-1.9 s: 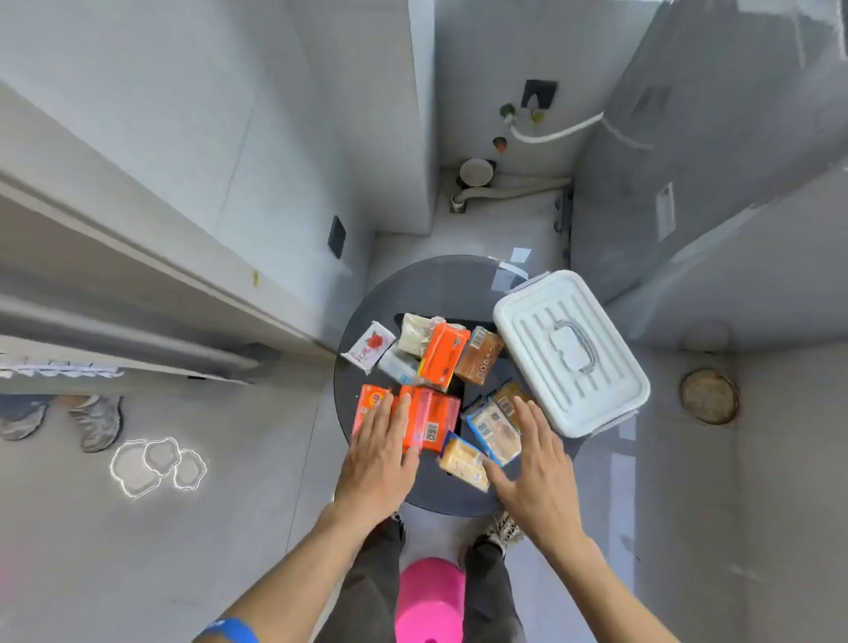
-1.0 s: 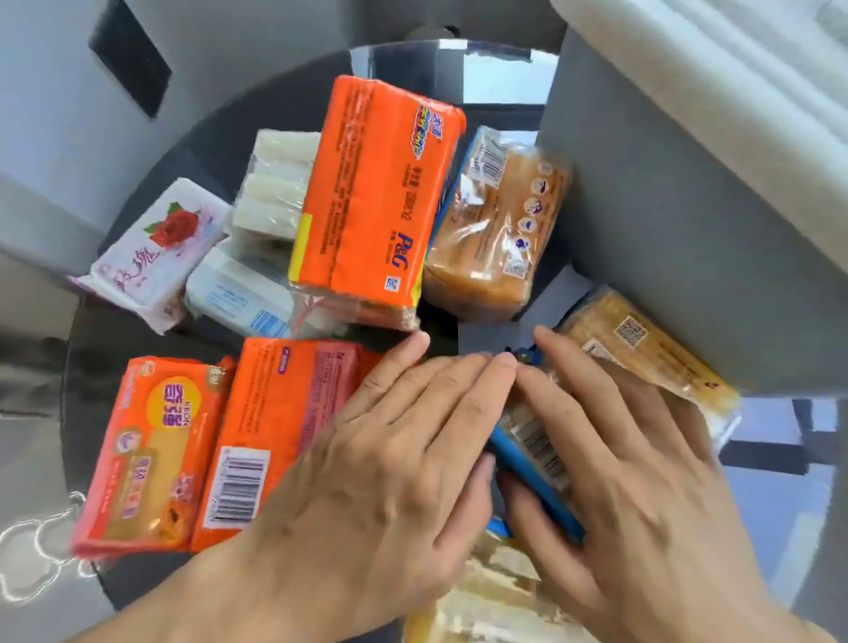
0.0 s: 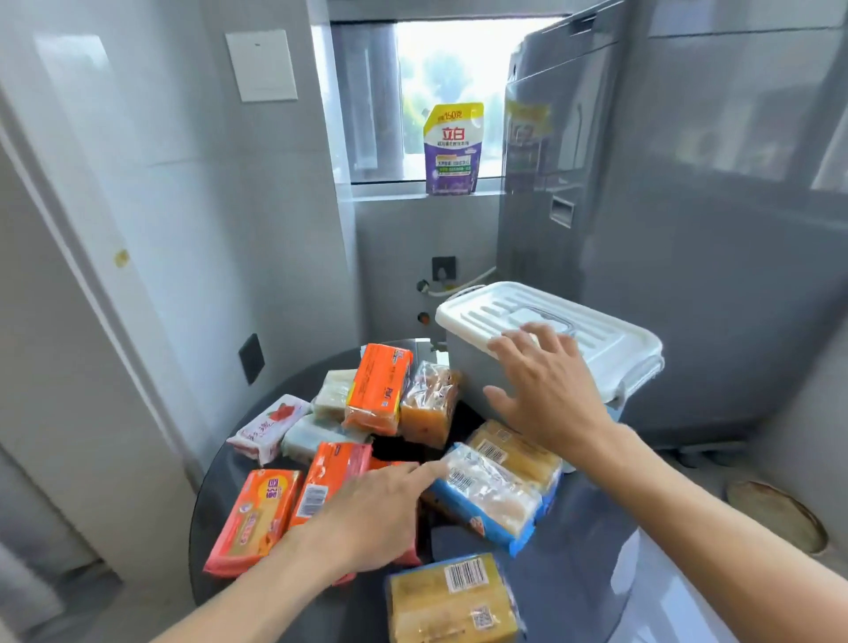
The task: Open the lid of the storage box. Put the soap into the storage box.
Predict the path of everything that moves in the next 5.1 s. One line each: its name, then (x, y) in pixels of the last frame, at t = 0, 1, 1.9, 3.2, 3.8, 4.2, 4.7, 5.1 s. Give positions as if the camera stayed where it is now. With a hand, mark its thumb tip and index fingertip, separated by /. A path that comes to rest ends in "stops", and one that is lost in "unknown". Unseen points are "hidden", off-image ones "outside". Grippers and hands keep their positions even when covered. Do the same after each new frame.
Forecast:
white storage box lid: (546, 326) (529, 349) (517, 347) (537, 281) (641, 292) (663, 298) (510, 349) (514, 384)
light blue storage box: (484, 378) (483, 398) (530, 418) (524, 372) (505, 351) (468, 258) (371, 241) (425, 261)
left hand: (413, 490)/(456, 453) (473, 318)/(458, 314) (520, 339)/(527, 325) (498, 395)/(508, 366) (475, 349)/(491, 345) (438, 285)/(452, 273) (358, 274)/(365, 258) (399, 282)/(406, 267)
right hand: (496, 393)/(499, 354) (522, 378)/(502, 362) (671, 395)/(660, 387) (565, 296)/(589, 314) (659, 272)/(654, 301) (680, 287)/(665, 317) (528, 370)/(550, 382) (527, 414)/(526, 408)

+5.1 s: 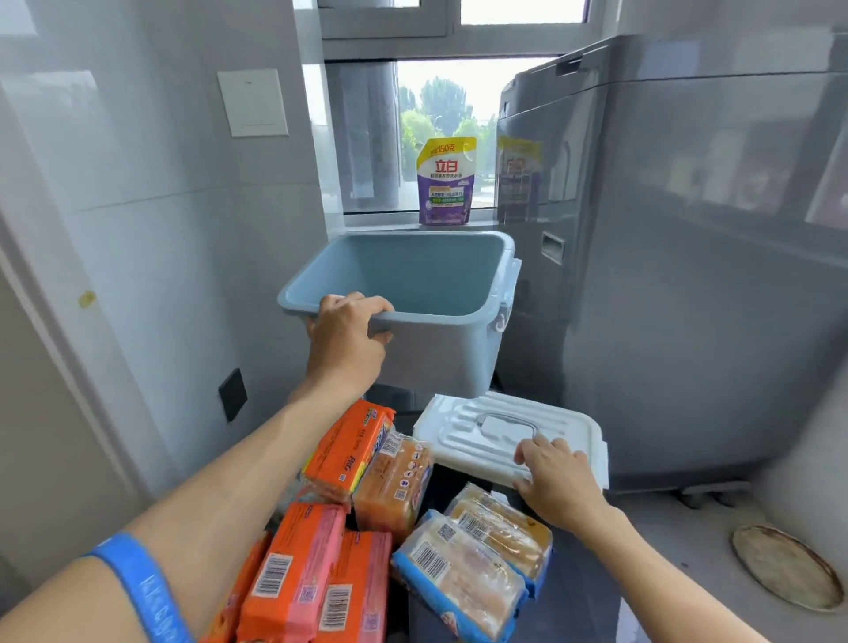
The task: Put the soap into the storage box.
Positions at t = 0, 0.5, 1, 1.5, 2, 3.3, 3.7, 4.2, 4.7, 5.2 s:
white storage box lid: (506, 435) (532, 485) stops
light blue storage box: (408, 308) (509, 370) (527, 393) (527, 392) (530, 409) stops
pale soap in blue-edged wrapper: (458, 574) (458, 574) (458, 574) (458, 574) (458, 574) (399, 395) (415, 403) (430, 396) (477, 353) (469, 412)
yellow soap in blue-edged wrapper: (501, 529) (501, 529) (501, 529) (501, 529) (501, 529) (484, 525) (496, 528) (535, 503) (567, 340) (557, 424)
left hand: (381, 329)/(389, 313) (483, 376)/(504, 369) (455, 373)/(457, 381) (471, 381)/(472, 385) (464, 400)/(466, 395) (424, 421)/(430, 396) (428, 374)/(438, 377) (440, 363)/(437, 364) (493, 339)/(474, 321) (462, 403)/(472, 379)
right hand: (520, 469)/(519, 461) (573, 415)/(568, 368) (592, 399)/(592, 404) (607, 399)/(617, 410) (608, 420)/(618, 431) (467, 560)/(489, 507) (518, 566)/(491, 490) (528, 517)/(536, 475) (536, 334)/(543, 340) (549, 405)/(556, 395)

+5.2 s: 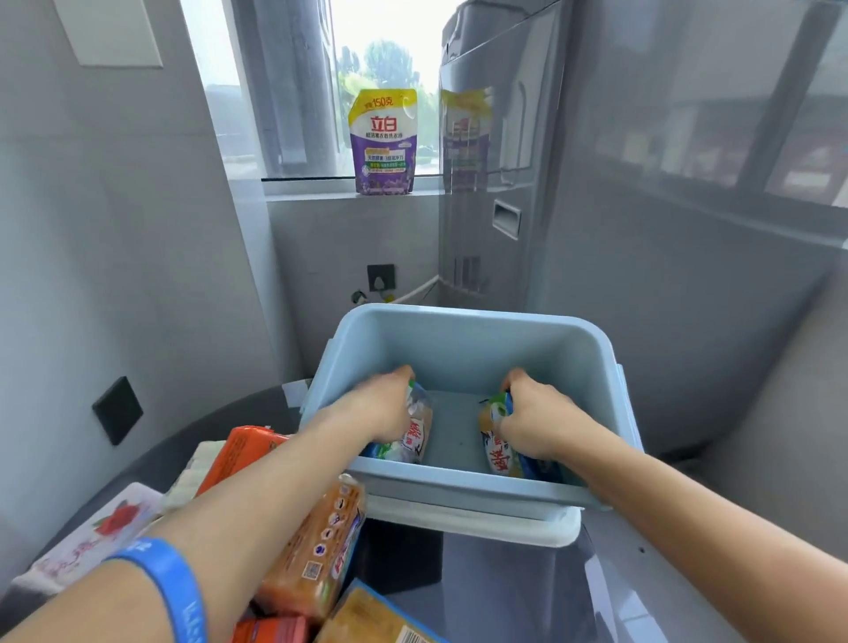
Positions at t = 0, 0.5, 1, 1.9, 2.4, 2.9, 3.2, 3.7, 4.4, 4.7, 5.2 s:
light blue storage box: (470, 418) (468, 417) (496, 462) (506, 463) stops
pale soap in blue-edged wrapper: (404, 427) (418, 431) (440, 438) hidden hidden hidden hidden hidden hidden hidden hidden
yellow soap in blue-edged wrapper: (510, 437) hidden hidden (560, 462) hidden hidden hidden hidden (573, 449) stops
yellow soap in blue-edged wrapper: (378, 619) (378, 619) (378, 619) (378, 619) (363, 629) (444, 540) (466, 502) (612, 398) (630, 382) (582, 397) (548, 418)
orange Tide soap: (241, 457) (241, 457) (241, 457) (241, 457) (272, 473) (224, 446) (277, 383) (405, 340) (505, 433) (505, 437) (498, 433)
left hand: (395, 416)/(408, 383) (436, 392)/(411, 402) (441, 486)/(396, 475) (438, 416)/(441, 419) (277, 533)/(251, 447) (191, 441)/(201, 417) (234, 360)/(301, 368) (447, 334)/(435, 340) (511, 458)/(469, 419) (485, 449)/(471, 424) (470, 421)/(461, 408)
right hand: (500, 415)/(508, 400) (506, 394)/(518, 393) (505, 536)/(571, 513) (512, 414)/(485, 409) outside (409, 543)/(374, 539) (453, 490)/(362, 528) (650, 375)/(581, 364) (653, 359)/(627, 361) (597, 377)/(604, 363) (554, 395)/(560, 376)

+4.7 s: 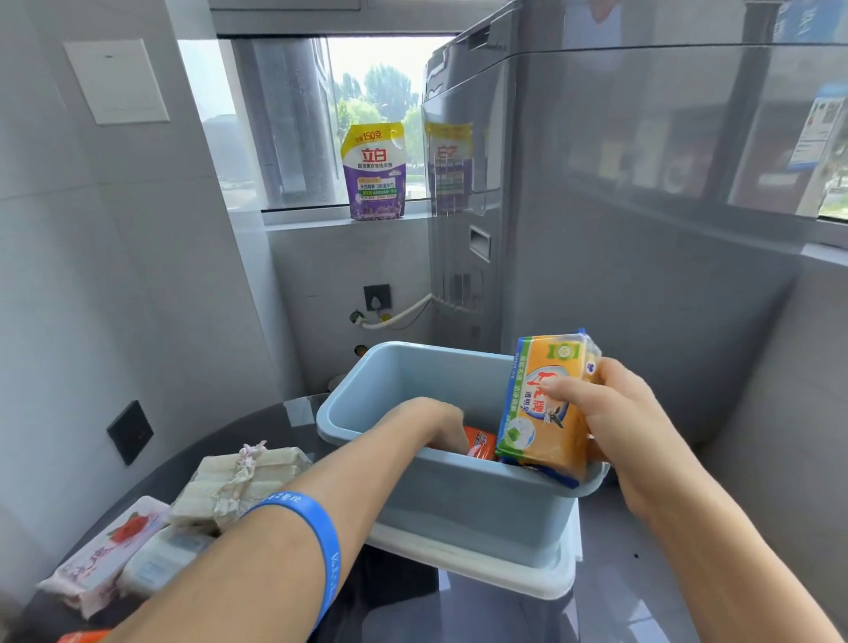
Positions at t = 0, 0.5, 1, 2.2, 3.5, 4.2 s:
yellow soap in blue-edged wrapper: (547, 404) (522, 425) (526, 445) hidden hidden hidden
orange Tide soap: (478, 443) (469, 439) (459, 442) stops
amber soap in clear printed wrapper: (289, 565) (289, 565) (289, 565) (249, 501) (396, 419) (394, 424)
left hand: (459, 454)/(450, 432) (445, 429)/(438, 418) (430, 423)/(376, 435) (211, 511)/(254, 485) (357, 450)/(355, 446) (250, 567)/(248, 556)
right hand: (541, 385)/(550, 372) (515, 402)/(522, 385) (535, 429)/(518, 424) (296, 545)/(307, 503) (413, 401)/(422, 398) outside

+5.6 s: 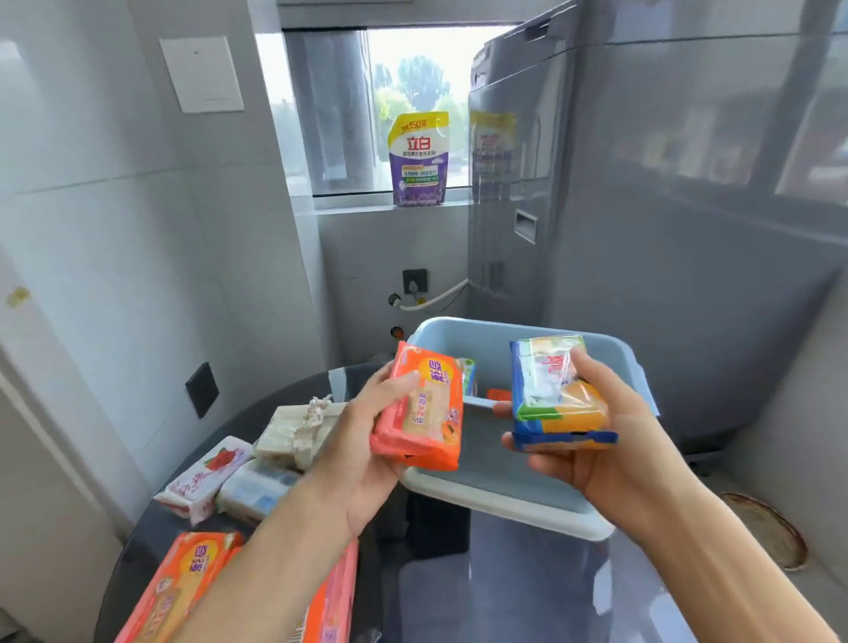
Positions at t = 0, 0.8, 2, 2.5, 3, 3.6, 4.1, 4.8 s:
yellow soap in blue-edged wrapper: (559, 392) (573, 379) (567, 411) (559, 403) stops
orange and pink wrapped soap: (421, 404) (508, 382) (488, 401) stops
orange and pink wrapped soap: hidden hidden hidden outside (256, 623) (316, 463) (429, 349) (425, 389)
orange and pink wrapped soap: (329, 597) (329, 597) (329, 597) (343, 596) (364, 610) (389, 594) (504, 373) (596, 388)
left hand: (427, 374)/(436, 361) (491, 375)/(503, 338) (430, 404)/(422, 418) (279, 581)/(265, 547) (295, 603)/(298, 533) (322, 431)/(346, 425) (436, 333)/(419, 309) (386, 394)/(401, 379)
right hand: (564, 358)/(521, 377) (578, 353)/(578, 347) (547, 382)/(537, 391) (273, 587)/(277, 540) (326, 581)/(349, 544) (370, 530)/(394, 518) (533, 354)/(530, 321) (470, 427)/(479, 434)

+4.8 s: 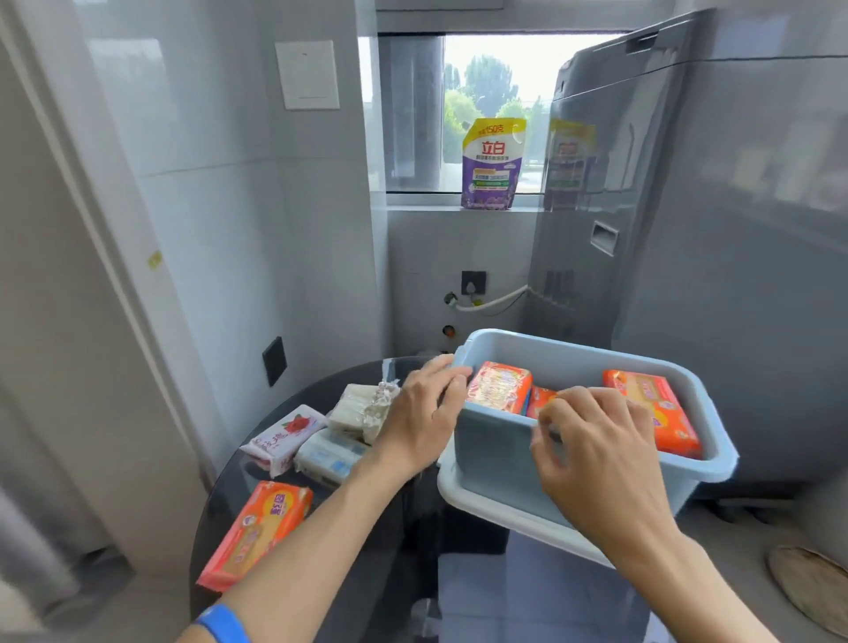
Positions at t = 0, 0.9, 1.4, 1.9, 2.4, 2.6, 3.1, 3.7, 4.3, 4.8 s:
orange and pink wrapped soap: (256, 534) (276, 507) (386, 565) (424, 572) (428, 564) (428, 564) (428, 564) (428, 564) (428, 564) (420, 573)
white soap pack with rose picture: (284, 437) (285, 435) (278, 433) (310, 393) (309, 395) (293, 371) (404, 307) (497, 370) (503, 363) (493, 368)
cream soap bundle in clear plastic: (364, 410) (364, 410) (364, 410) (364, 410) (352, 413) (347, 410) (498, 337) (549, 387) (554, 388) (572, 405)
white soap in green-edged wrapper: (333, 457) (333, 457) (333, 457) (333, 457) (333, 457) (333, 457) (333, 457) (333, 457) (333, 457) (357, 482)
left hand: (453, 388)/(466, 375) (299, 474)/(275, 446) (291, 429)/(281, 410) (319, 397)/(312, 384) (312, 405)/(307, 392) (290, 376)/(284, 362) (423, 332)/(404, 299) (502, 383)/(488, 353) (503, 384)/(489, 352) (333, 507)/(358, 440)
right hand: (535, 429)/(543, 437) (236, 569)/(254, 532) (357, 559)/(372, 509) (385, 536)/(399, 500) (363, 434)/(368, 399) (350, 431)/(361, 388) (479, 336)/(534, 340) (532, 380)/(575, 381) (535, 393)/(559, 391) (394, 545)/(401, 515)

